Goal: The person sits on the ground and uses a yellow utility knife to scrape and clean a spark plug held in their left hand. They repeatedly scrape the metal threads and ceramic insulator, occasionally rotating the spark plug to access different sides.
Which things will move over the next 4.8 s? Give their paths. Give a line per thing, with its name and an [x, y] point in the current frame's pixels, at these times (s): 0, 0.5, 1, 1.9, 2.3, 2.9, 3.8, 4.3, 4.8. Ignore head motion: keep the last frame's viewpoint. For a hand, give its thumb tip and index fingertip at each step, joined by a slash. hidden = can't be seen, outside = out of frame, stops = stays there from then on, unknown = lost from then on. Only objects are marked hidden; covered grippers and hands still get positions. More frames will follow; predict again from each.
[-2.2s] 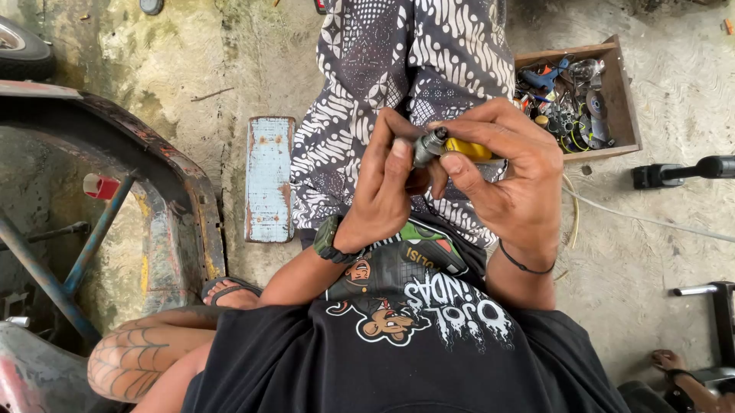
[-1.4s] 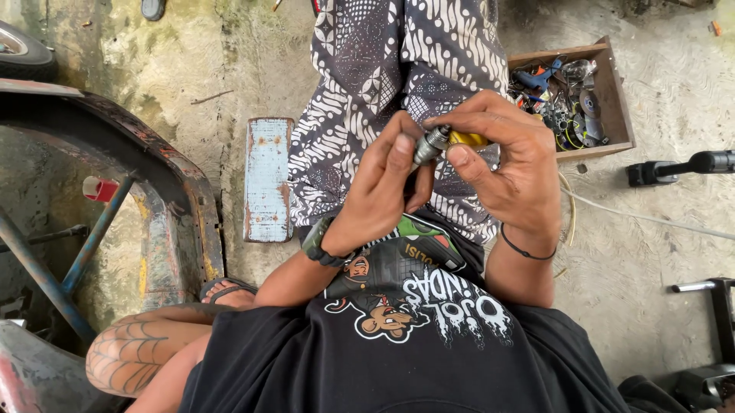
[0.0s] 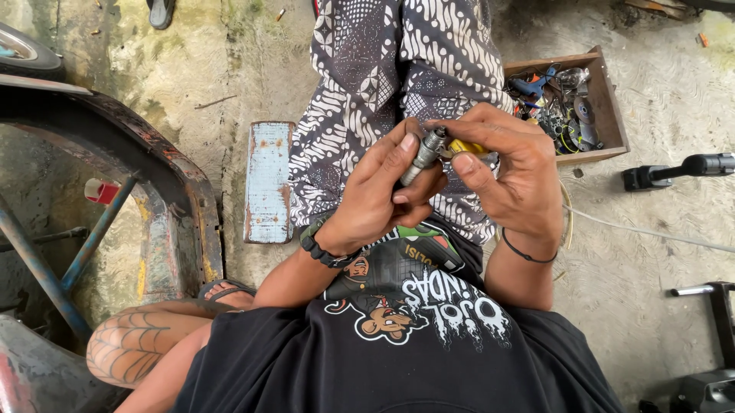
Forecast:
spark plug with white insulator: [423, 157] [431, 156] [427, 156] [420, 147] [420, 138] [419, 138] [415, 142] [419, 127] [405, 131]
left hand: [416, 138]/[422, 156] [418, 141]/[417, 160] [417, 138]/[420, 153] [423, 158]/[407, 155] [402, 140]/[401, 152] [408, 147]/[401, 151] [417, 151]/[403, 149] [405, 138]/[403, 138] [411, 138]/[393, 135]
right hand: [457, 155]/[433, 122] [453, 162]/[441, 122] [453, 157]/[442, 123] [441, 160]/[431, 118] [442, 156]/[433, 119] [442, 159]/[435, 124] [441, 155]/[435, 123] [445, 152]/[433, 114] [443, 134]/[460, 120]

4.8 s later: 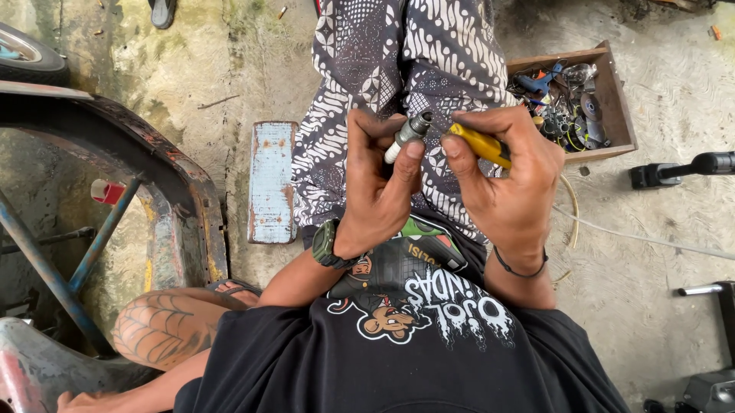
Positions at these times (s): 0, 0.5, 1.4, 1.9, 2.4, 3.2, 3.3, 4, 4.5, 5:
spark plug with white insulator: [408, 135] [405, 132] [407, 133] [410, 133] [410, 117] [413, 103] [413, 101] [418, 111] stops
yellow utility knife: [479, 145] [475, 146] [497, 129] [495, 131] [481, 130] [475, 139] [478, 141] [465, 135] stops
left hand: [413, 143]/[395, 139] [414, 137]/[394, 139] [422, 140]/[399, 142] [429, 143]/[403, 130] [428, 132]/[407, 102] [413, 119]/[425, 100] [410, 121]/[422, 102] [419, 131]/[421, 103] [417, 128]/[417, 99] [421, 128]/[413, 103]
right hand: [447, 139]/[464, 123] [440, 139]/[458, 125] [467, 125]/[482, 109] [468, 123]/[473, 103] [444, 129]/[451, 111] [450, 138]/[454, 121] [455, 136]/[462, 120] [445, 133]/[452, 113] [449, 131]/[451, 113] [442, 130]/[451, 113]

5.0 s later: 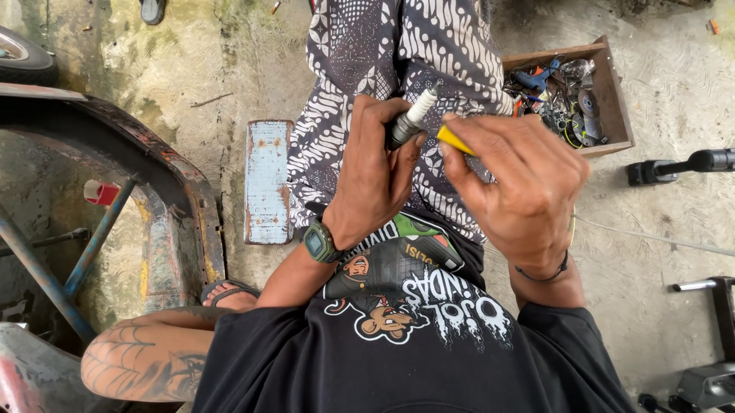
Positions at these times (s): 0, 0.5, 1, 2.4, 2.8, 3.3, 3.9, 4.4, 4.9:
spark plug with white insulator: [411, 118] [412, 119] [411, 119] [417, 122] [417, 123] [415, 123] [416, 122] [415, 106] [416, 87]
yellow utility knife: [456, 141] [465, 138] [454, 145] [462, 142] [464, 143] [464, 143] [464, 142] [465, 125] [468, 101]
left hand: [415, 134]/[407, 108] [418, 134]/[401, 119] [410, 136]/[392, 116] [420, 138]/[400, 127] [421, 138]/[400, 128] [419, 139]/[401, 126] [420, 139]/[401, 126] [416, 123]/[399, 112] [416, 102]/[402, 89]
right hand: [437, 138]/[446, 120] [444, 136]/[453, 118] [440, 138]/[445, 119] [446, 139]/[445, 116] [440, 141]/[446, 115] [442, 142]/[447, 117] [437, 139]/[445, 115] [439, 122]/[444, 97] [442, 100]/[447, 77]

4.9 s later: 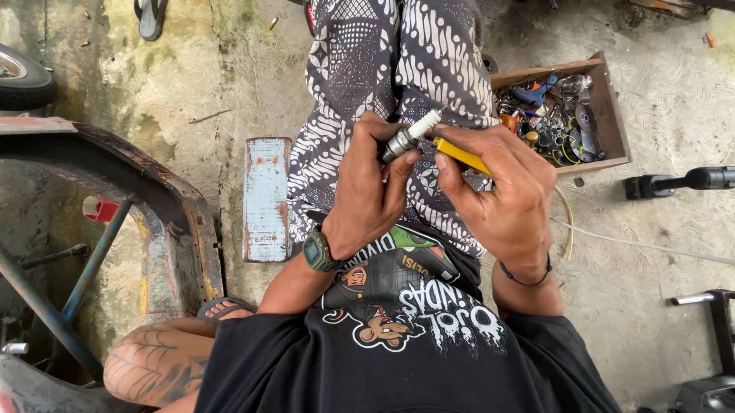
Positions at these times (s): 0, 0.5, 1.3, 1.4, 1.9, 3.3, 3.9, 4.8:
spark plug with white insulator: [411, 135] [409, 110] [402, 53] [404, 44] [405, 14] outside outside outside
yellow utility knife: [463, 156] [456, 127] [441, 68] [441, 59] [439, 30] outside outside outside
left hand: [411, 152]/[397, 136] [403, 128]/[398, 120] [393, 63]/[401, 71] [393, 51]/[404, 63] [388, 21]/[402, 51] outside/[400, 17] outside/[392, 10] outside/[391, 11]
right hand: [436, 156]/[441, 130] [434, 126]/[440, 107] [423, 66]/[427, 49] [424, 58]/[428, 43] [422, 29]/[423, 15] outside outside outside

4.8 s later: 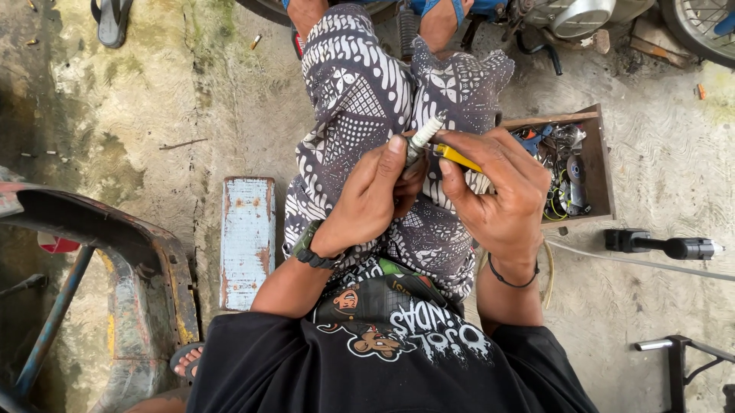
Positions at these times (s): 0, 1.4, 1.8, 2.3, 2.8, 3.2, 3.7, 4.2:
spark plug with white insulator: [421, 139] [405, 120] [405, 120] [404, 120] [400, 119] [400, 120] [400, 120] [404, 125]
yellow utility knife: [461, 158] [444, 145] [441, 144] [446, 141] [441, 141] [446, 138] [445, 140] [457, 140]
left hand: [398, 140]/[401, 186] [386, 126]/[401, 159] [388, 130]/[405, 154] [392, 135]/[408, 137] [397, 136]/[395, 144] [399, 136]/[388, 141] [402, 135]/[391, 133] [406, 142]/[392, 137]
right hand: [441, 159]/[444, 136] [426, 142]/[428, 125] [424, 142]/[424, 124] [427, 139]/[431, 117] [422, 140]/[425, 117] [427, 134]/[433, 110] [428, 135]/[431, 114] [434, 131]/[439, 118]

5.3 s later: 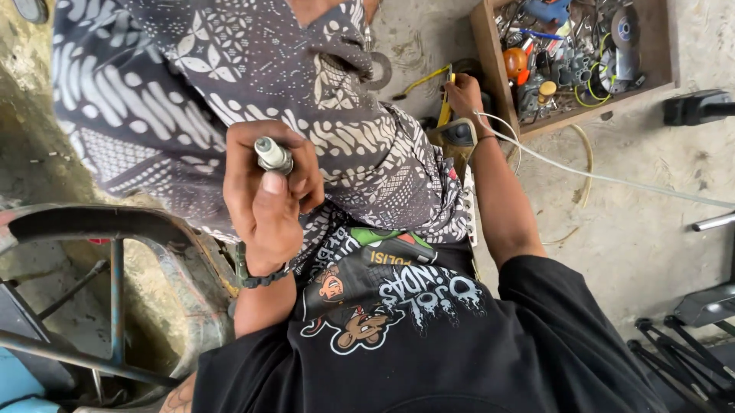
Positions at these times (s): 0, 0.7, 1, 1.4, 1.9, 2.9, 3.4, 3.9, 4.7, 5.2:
spark plug with white insulator: [272, 155] [282, 74] [264, 71] [235, 69] [240, 52] [226, 56] [224, 66] [171, 109] outside outside
yellow utility knife: [446, 107] [432, 86] [410, 106] stops
yellow-handled wire brush: [423, 81] [423, 81] [423, 81] [423, 81] [423, 81] [423, 81] [435, 35] [374, 121] outside outside
second spark plug: hidden hidden hidden hidden hidden [415, 75] [445, 44] [386, 137] outside outside
left hand: [275, 173]/[291, 147] [282, 71]/[313, 83] [271, 62]/[310, 87] [239, 64]/[281, 81] [246, 36]/[286, 73] [225, 67]/[254, 75] [226, 75]/[250, 78] [176, 141]/[200, 89] outside outside
right hand: [449, 83]/[443, 91] [431, 86]/[441, 84] [410, 56]/[418, 46] [388, 48]/[395, 51] [382, 45]/[388, 21] [427, 84]/[432, 76] [437, 47]/[441, 57] [370, 144]/[364, 144] outside outside

